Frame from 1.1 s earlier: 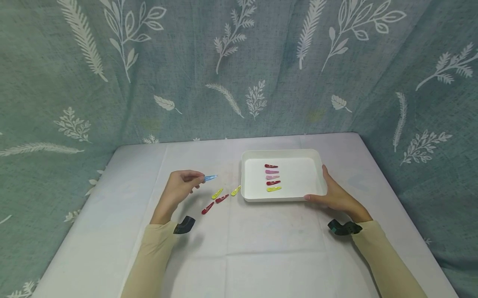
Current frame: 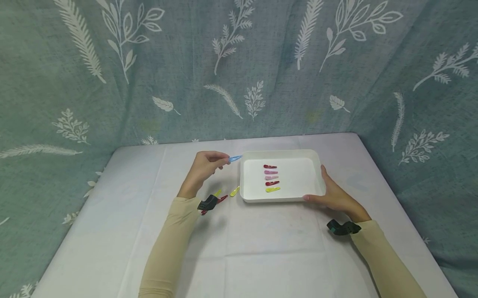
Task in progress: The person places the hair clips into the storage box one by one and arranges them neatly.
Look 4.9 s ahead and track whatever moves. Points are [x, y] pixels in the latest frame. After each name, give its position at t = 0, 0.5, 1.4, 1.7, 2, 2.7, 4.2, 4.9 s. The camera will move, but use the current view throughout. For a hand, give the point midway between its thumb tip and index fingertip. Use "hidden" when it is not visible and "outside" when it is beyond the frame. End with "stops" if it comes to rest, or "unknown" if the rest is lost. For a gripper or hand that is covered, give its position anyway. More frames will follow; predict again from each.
blue hair clip: [235, 158] [250, 151] [274, 152] [278, 154] [281, 156] [282, 162] [286, 166] [287, 166]
left hand: [220, 159] [236, 151] [259, 151] [263, 153] [266, 155] [267, 162] [273, 164] [270, 161]

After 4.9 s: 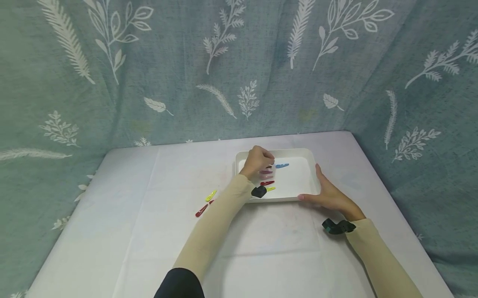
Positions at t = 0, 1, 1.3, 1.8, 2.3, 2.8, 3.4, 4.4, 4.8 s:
left hand: [265, 161] [222, 153] [214, 162] [214, 177] [217, 187] [218, 194] stops

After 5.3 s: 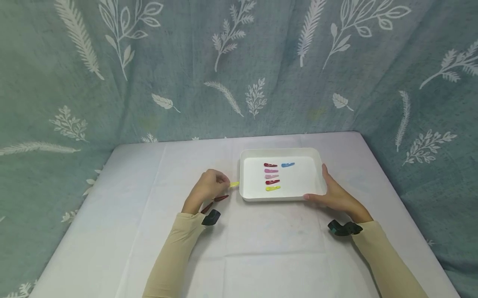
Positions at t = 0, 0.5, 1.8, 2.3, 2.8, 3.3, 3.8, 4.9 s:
yellow hair clip: [233, 185] [230, 178] [259, 163] [271, 162] [280, 162] [285, 164] [287, 165] [287, 169]
left hand: [220, 184] [216, 175] [244, 161] [256, 161] [264, 162] [270, 163] [272, 165] [273, 169]

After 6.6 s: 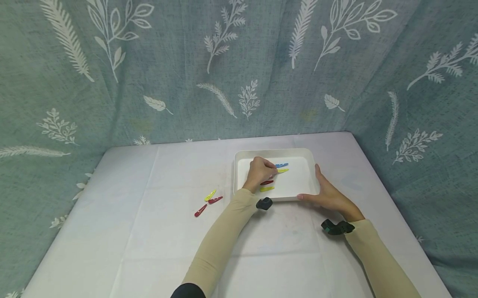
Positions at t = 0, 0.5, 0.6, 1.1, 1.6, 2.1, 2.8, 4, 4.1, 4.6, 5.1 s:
left hand: [267, 170] [266, 169] [265, 168] [248, 159] [217, 159] [200, 172] [199, 195] [199, 200] [198, 200] [197, 194] [198, 189]

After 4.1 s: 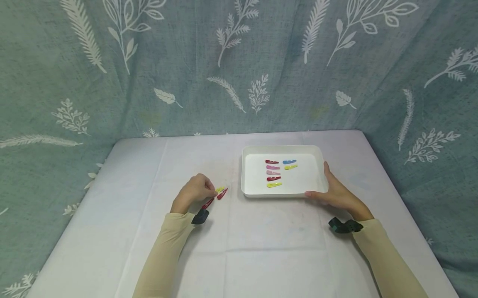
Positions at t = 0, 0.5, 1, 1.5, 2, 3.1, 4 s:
yellow hair clip: [219, 190] [220, 189] [219, 185] [219, 180] [223, 176] [255, 164] [273, 162]
left hand: [206, 194] [205, 188] [206, 183] [206, 177] [209, 173] [240, 162] [257, 160]

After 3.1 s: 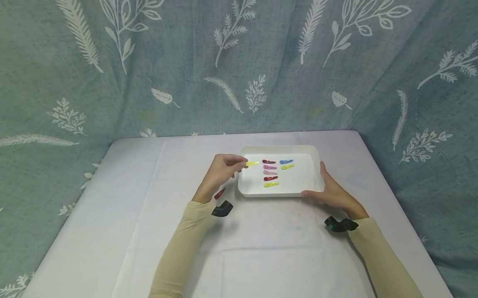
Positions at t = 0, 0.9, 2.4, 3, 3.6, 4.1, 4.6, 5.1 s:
yellow hair clip: [252, 164] [270, 161] [284, 164] [287, 169] [287, 173] stops
left hand: [237, 162] [255, 160] [268, 163] [272, 167] [273, 170] stops

